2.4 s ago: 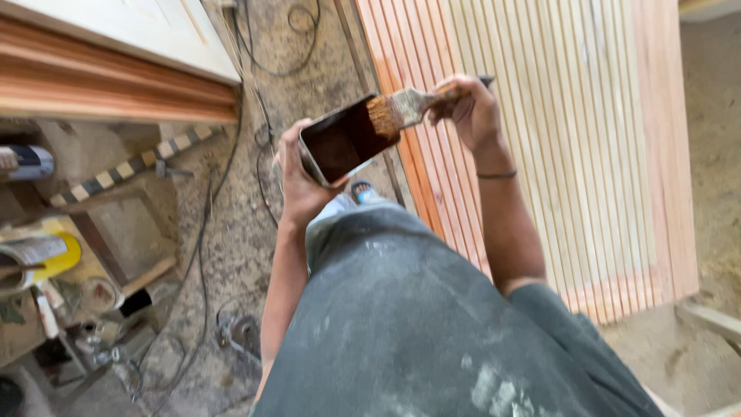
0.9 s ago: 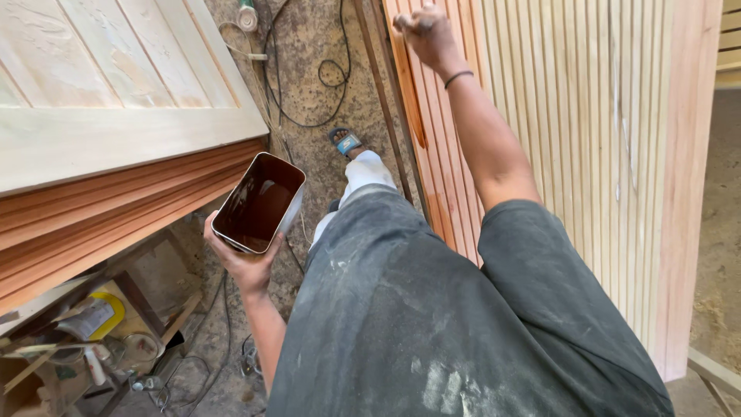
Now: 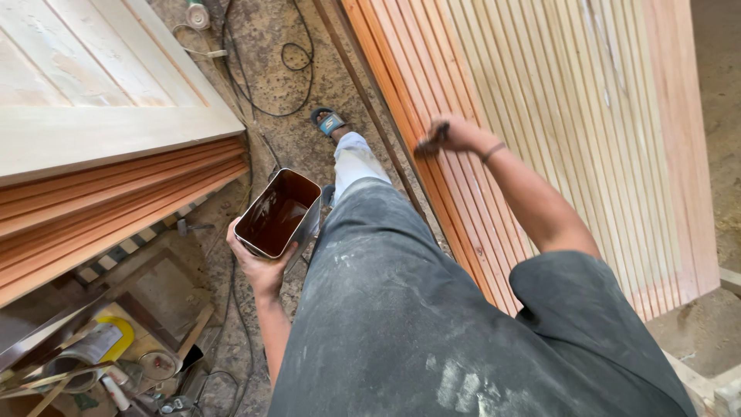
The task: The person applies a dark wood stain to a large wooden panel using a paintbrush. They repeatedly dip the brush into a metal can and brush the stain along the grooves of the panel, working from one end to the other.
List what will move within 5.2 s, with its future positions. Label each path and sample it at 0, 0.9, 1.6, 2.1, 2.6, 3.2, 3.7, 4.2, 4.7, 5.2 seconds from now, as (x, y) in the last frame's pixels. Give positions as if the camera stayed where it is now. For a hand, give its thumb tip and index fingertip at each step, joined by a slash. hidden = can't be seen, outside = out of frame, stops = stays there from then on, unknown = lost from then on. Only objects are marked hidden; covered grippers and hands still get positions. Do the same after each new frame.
rectangular metal stain can: (279, 215) (265, 186) (200, 141) (163, 64) (171, 43) outside outside outside outside outside
wooden-handled paintbrush: (433, 140) (437, 190) outside outside (386, 85) outside outside outside outside outside
left hand: (300, 244)/(242, 220) (286, 217)/(230, 190) (233, 166)/(161, 151) (195, 89)/(112, 70) (200, 82)/(123, 39) outside outside outside outside outside
right hand: (424, 147)/(433, 143) (439, 196)/(433, 185) outside outside (373, 79)/(375, 82) outside unknown

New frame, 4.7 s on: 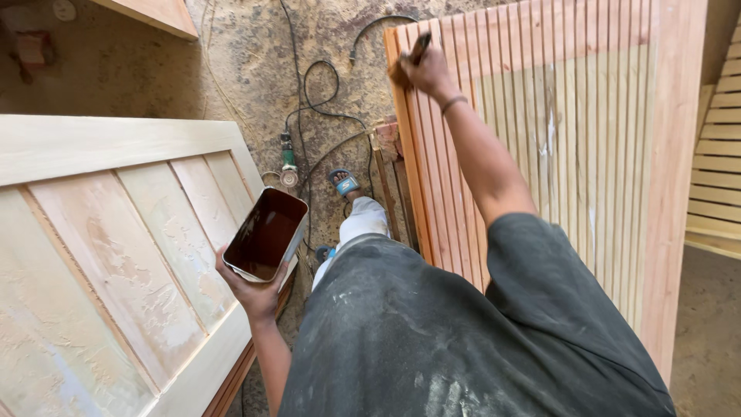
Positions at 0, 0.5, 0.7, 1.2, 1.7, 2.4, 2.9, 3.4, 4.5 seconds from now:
rectangular metal stain can: (267, 235) (268, 239) (279, 247) (296, 278) (244, 242) (229, 219) (255, 225) (327, 289) (398, 373)
wooden-handled paintbrush: (410, 59) (408, 56) (419, 159) (447, 333) (416, 153) (419, 209) (421, 252) (460, 412) (441, 367)
left hand: (287, 259)/(225, 244) (287, 264)/(228, 246) (292, 275)/(238, 245) (296, 308)/(258, 267) (258, 271)/(203, 239) (248, 245)/(186, 221) (258, 257)/(215, 209) (316, 311)/(305, 266) (395, 393)/(407, 361)
right hand: (403, 57)/(406, 70) (397, 54)/(390, 55) (412, 158)/(405, 146) (436, 334)/(442, 331) (404, 162)/(416, 164) (360, 1)/(366, 2) (415, 242)/(417, 243) (458, 400)/(457, 401) (431, 372)/(425, 365)

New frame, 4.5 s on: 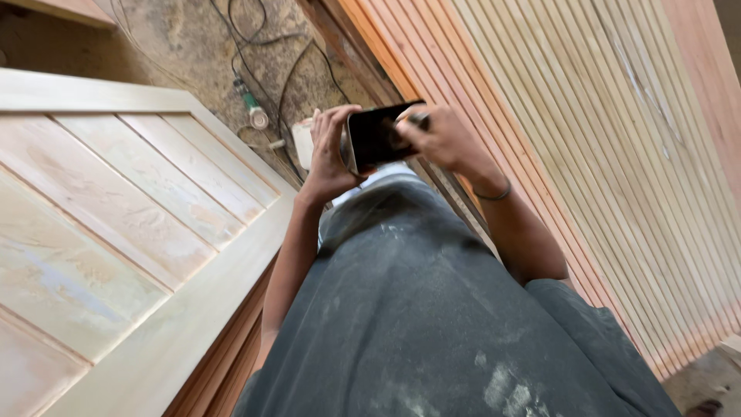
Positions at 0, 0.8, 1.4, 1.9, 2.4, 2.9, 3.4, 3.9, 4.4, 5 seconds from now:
rectangular metal stain can: (365, 139) (361, 82) outside (216, 41) (216, 57) (250, 68) (271, 111) (273, 119) (335, 142) (391, 206)
wooden-handled paintbrush: (411, 124) (455, 60) outside outside outside (391, 16) (433, 65) outside (460, 97) (540, 120)
left hand: (380, 170)/(359, 112) (371, 121)/(346, 46) (274, 39)/outside (242, 70)/(174, 44) (247, 77)/(177, 67) (265, 98)/(210, 62) (286, 139)/(230, 105) (295, 145)/(235, 125) (344, 169)/(296, 135) (407, 235)/(358, 214)
right hand: (401, 130)/(399, 135) (493, 45)/(474, 53) outside outside unknown

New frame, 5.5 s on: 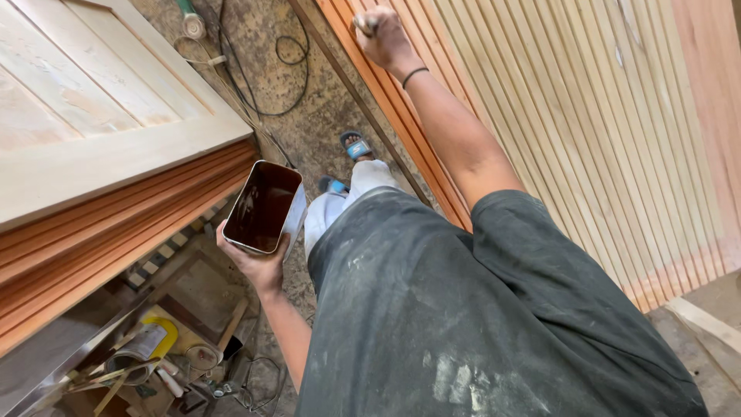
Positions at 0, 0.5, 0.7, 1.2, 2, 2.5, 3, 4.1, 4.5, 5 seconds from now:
rectangular metal stain can: (265, 208) (325, 238) (324, 250) (295, 302) (322, 303) (368, 327) (388, 340) (409, 335) stops
wooden-handled paintbrush: (366, 24) (475, 204) (510, 240) (415, 135) (434, 198) (567, 344) (511, 222) (411, 310) (438, 310) (464, 292)
left hand: (291, 237)/(227, 225) (334, 262)/(290, 236) (337, 275)/(288, 251) (318, 320)/(262, 318) (342, 328)/(289, 311) (378, 356)/(340, 330) (409, 366)/(357, 350) (423, 352)/(392, 324) (415, 354)/(383, 330) (424, 356)/(384, 329)
right hand: (360, 31)/(360, 37) (472, 200)/(470, 197) (502, 239)/(511, 241) (421, 147)/(421, 148) (431, 200)/(434, 205) (563, 347)/(558, 338) (513, 228)/(515, 228) (405, 319)/(399, 313) (437, 309)/(435, 312) (491, 277)/(479, 280)

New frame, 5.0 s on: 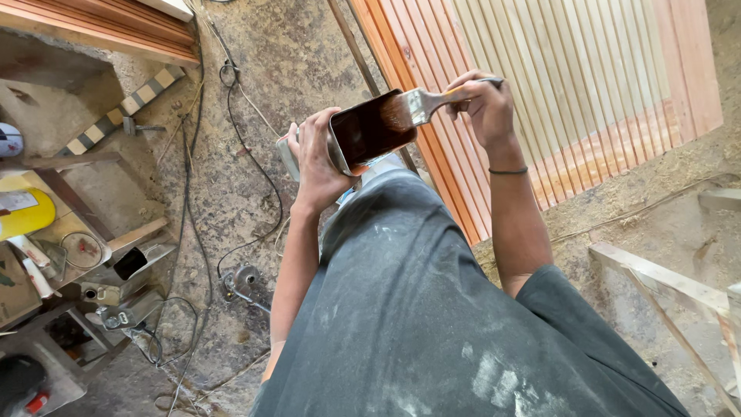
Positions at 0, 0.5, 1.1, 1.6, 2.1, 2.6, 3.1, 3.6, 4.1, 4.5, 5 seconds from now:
rectangular metal stain can: (359, 134) (362, 131) (337, 122) (355, 120) (410, 142) (371, 96) (314, 92) (306, 35) outside outside outside
wooden-handled paintbrush: (434, 101) (441, 101) (455, 4) (477, 32) (564, 234) (535, 74) outside outside (503, 25) outside outside
left hand: (369, 172)/(337, 110) (364, 163)/(335, 106) (345, 156)/(300, 114) (360, 152)/(320, 110) (402, 172)/(383, 120) (376, 131)/(337, 88) (340, 115)/(276, 101) (330, 75)/(270, 45) (332, 30)/outside outside outside
right hand: (469, 83)/(455, 87) (435, 95)/(430, 98) (449, 7)/(454, 10) (468, 32)/(478, 36) (555, 231)/(560, 237) (520, 75)/(531, 74) outside outside (493, 17)/(504, 22) outside outside

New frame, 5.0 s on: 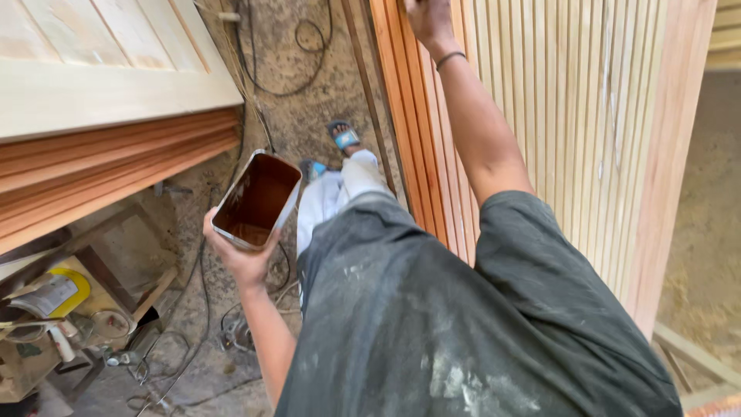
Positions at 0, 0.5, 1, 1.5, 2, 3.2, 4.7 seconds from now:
rectangular metal stain can: (257, 200) (268, 177) (222, 137) (179, 55) (199, 15) outside outside
wooden-handled paintbrush: (448, 163) (457, 221) outside outside (421, 104) outside outside
left hand: (283, 227)/(218, 209) (278, 203)/(227, 168) (248, 169)/(175, 137) (209, 88)/(121, 47) (212, 73)/(140, 6) outside outside
right hand: (411, 1)/(416, 8) (447, 216)/(453, 224) outside/(427, 3) outside (407, 108)/(412, 111) outside outside

